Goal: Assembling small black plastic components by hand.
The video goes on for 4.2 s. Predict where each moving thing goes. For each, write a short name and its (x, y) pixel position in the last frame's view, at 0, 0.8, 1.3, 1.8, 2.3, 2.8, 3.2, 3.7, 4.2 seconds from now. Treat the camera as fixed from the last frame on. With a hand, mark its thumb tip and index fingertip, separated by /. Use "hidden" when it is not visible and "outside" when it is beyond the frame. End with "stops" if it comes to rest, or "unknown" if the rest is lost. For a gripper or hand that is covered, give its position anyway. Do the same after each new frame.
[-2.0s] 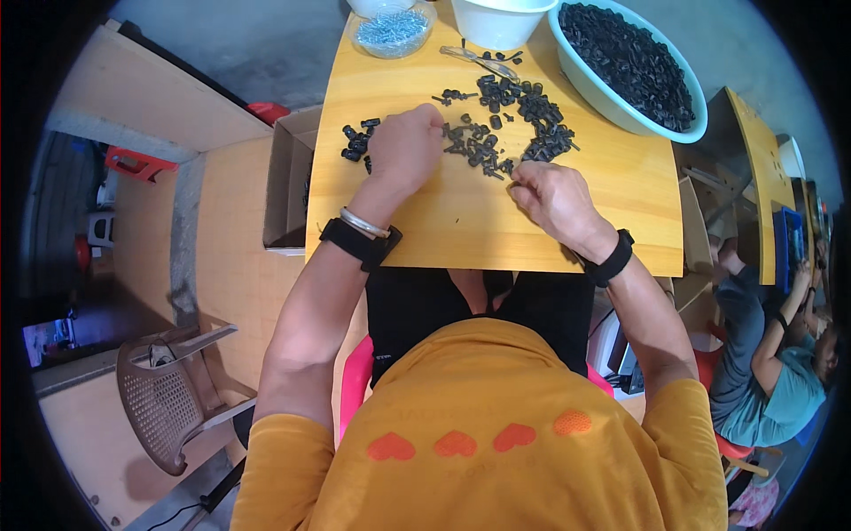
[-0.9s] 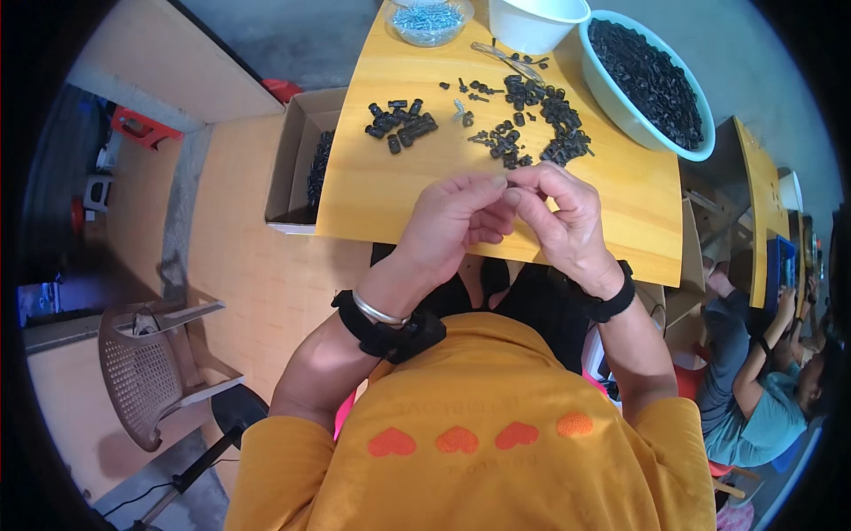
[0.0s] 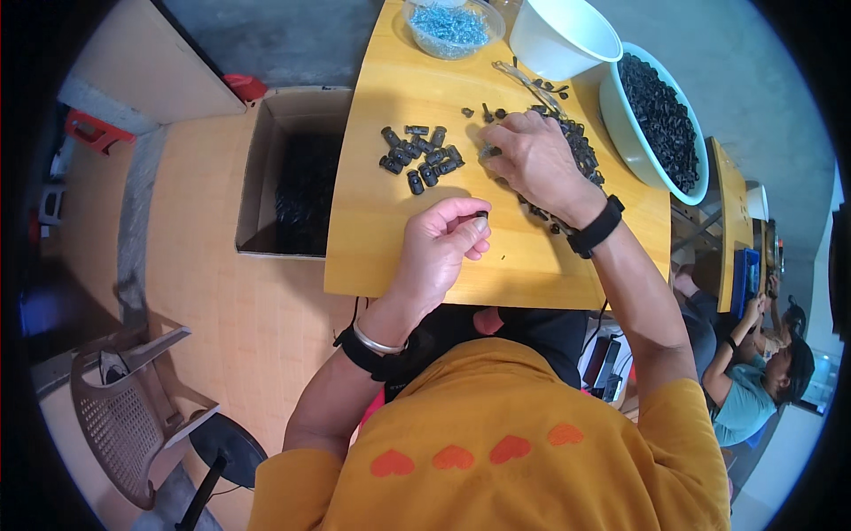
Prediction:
black cylindrical plastic housing: (480, 215) (474, 211) (512, 163) (507, 158) (496, 153) (502, 177) (504, 197) (540, 224) (540, 255)
left hand: (481, 221)/(487, 208) (476, 217)/(480, 206) (520, 169)/(515, 157) (511, 169)/(509, 157) (497, 163)/(493, 149) (504, 180)/(501, 170) (507, 205)/(510, 190) (543, 237)/(542, 220) (543, 264)/(545, 250)
right hand: (497, 157)/(487, 137) (533, 128)/(533, 129) (569, 154)/(568, 150) (602, 186)/(601, 184) (639, 224)/(654, 211) (576, 176)/(571, 173) (547, 168)/(543, 161) (565, 223)/(562, 221) (554, 256)/(558, 252)

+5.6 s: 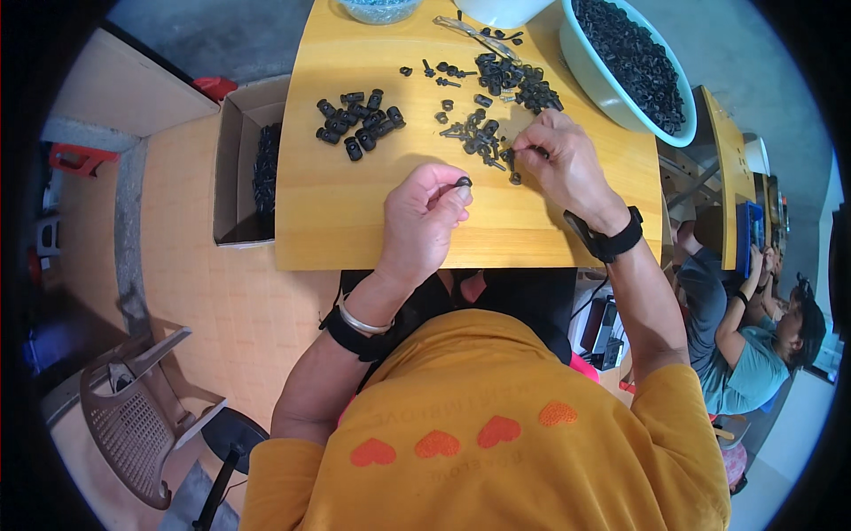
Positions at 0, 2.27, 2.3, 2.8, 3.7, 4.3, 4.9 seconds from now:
black cylindrical plastic housing: (461, 183) (483, 196) (483, 196) (488, 203) (489, 198) (485, 205) (479, 218)
small black plastic cap: hidden (488, 191) (489, 191) (494, 196) (491, 193) (485, 198) (479, 209)
left hand: (463, 189)/(465, 181) (480, 206)/(485, 199) (481, 207)/(486, 200) (483, 212)/(487, 200) (482, 203)/(485, 197) (480, 206)/(482, 203) (476, 212)/(479, 215)
right hand: (529, 148)/(525, 146) (503, 201)/(501, 198) (504, 200)/(501, 197) (507, 201)/(504, 198) (497, 222)/(501, 206) (481, 231)/(494, 205) (480, 236)/(495, 225)

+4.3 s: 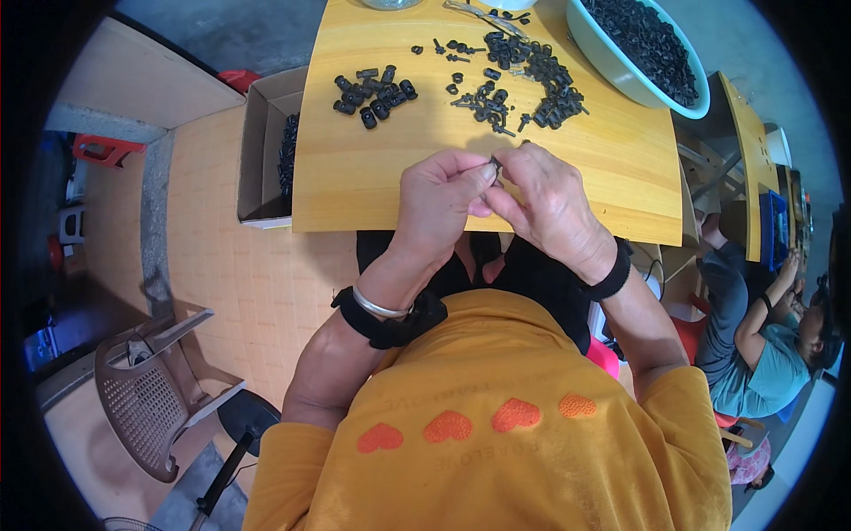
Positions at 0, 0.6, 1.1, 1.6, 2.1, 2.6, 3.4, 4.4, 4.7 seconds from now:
black cylindrical plastic housing: (495, 167) (490, 182) (484, 177) (501, 192) (506, 177) (498, 172) stops
small black plastic cap: (495, 161) (490, 173) (484, 169) (507, 179) (520, 169) (505, 169) stops
left hand: (490, 168)/(493, 168) (486, 176)/(490, 180) (479, 172)/(483, 176) (490, 178)/(504, 185) (500, 181)/(510, 167) (495, 181)/(499, 168) stops
right hand: (491, 192)/(503, 166) (491, 199)/(505, 187) (490, 198)/(499, 180) (520, 184)/(509, 171) (532, 161)/(522, 170) (511, 155)/(512, 172) (501, 160)/(504, 169) (507, 168)/(514, 173) (505, 189)/(516, 184)

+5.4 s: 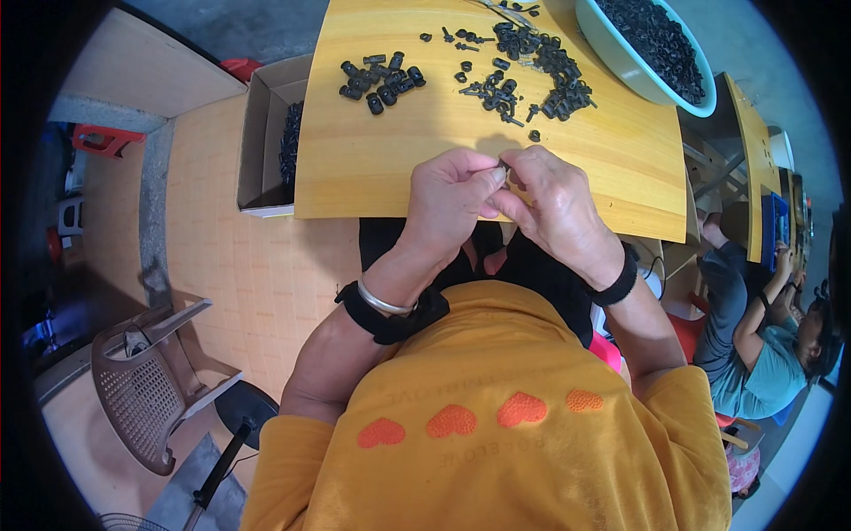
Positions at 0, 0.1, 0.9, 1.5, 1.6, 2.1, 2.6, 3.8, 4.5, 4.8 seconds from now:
black cylindrical plastic housing: (504, 171) (503, 171) (502, 172) (505, 171) (505, 173) (500, 176) (488, 165) (385, 108) stops
left hand: (500, 172)/(505, 169) (500, 171)/(505, 170) (492, 167)/(498, 167) (492, 162)/(502, 164) (492, 163)/(503, 166) (490, 162)/(500, 169) (474, 151)/(480, 149) (423, 116)/(427, 109) (461, 139)/(465, 131) (458, 139)/(463, 133)
right hand: (492, 197)/(513, 175) (492, 196)/(514, 177) (498, 192)/(513, 171) (506, 189)/(521, 167) (505, 189)/(524, 170) (497, 189)/(510, 176) (486, 181)/(488, 153) (557, 119)/(555, 106) (550, 103)/(541, 96) (565, 94)/(557, 87)

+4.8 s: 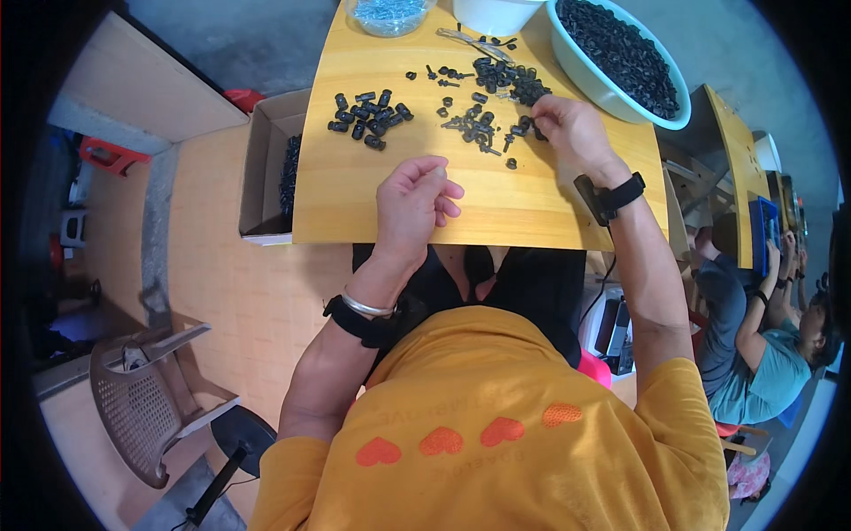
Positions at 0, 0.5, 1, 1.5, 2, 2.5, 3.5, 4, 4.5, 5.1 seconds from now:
black cylindrical plastic housing: hidden (510, 140) (476, 162) (485, 169) (479, 172) (464, 168) (471, 176) (466, 178) (466, 173) (460, 169)
left hand: (440, 169)/(446, 164) (461, 163)/(467, 163) (459, 160)/(479, 175) (476, 174)/(486, 163) (482, 179)/(486, 166) (465, 173)/(469, 165) (471, 183)/(473, 173) (470, 186)/(473, 176) (462, 180)/(468, 168) (458, 176)/(466, 168)
right hand: (541, 122)/(534, 116) (519, 148)/(514, 140) (500, 175)/(495, 155) (494, 179)/(496, 172) (495, 170)/(488, 179) (530, 106)/(527, 102) (486, 168)/(487, 164) (474, 170)/(481, 178) (474, 161)/(480, 174) (465, 161)/(468, 174)

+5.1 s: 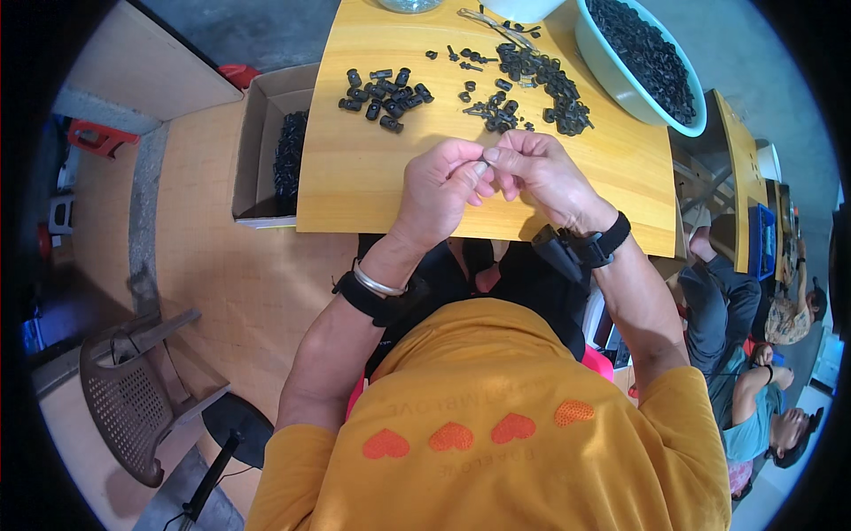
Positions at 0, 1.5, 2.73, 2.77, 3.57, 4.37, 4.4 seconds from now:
black cylindrical plastic housing: (483, 159) (496, 161) (499, 178) (499, 177) (498, 184) stops
small black plastic cap: hidden (505, 151) (501, 172) (501, 171) (500, 177) stops
left hand: (480, 166)/(488, 158) (492, 169)/(495, 161) (495, 182)/(498, 180) stops
right hand: (489, 151)/(492, 166) (516, 156)/(518, 152) (516, 180)/(519, 181) (516, 182)/(519, 181) (500, 201)/(510, 179) (496, 202)/(510, 189) (497, 201)/(510, 187)

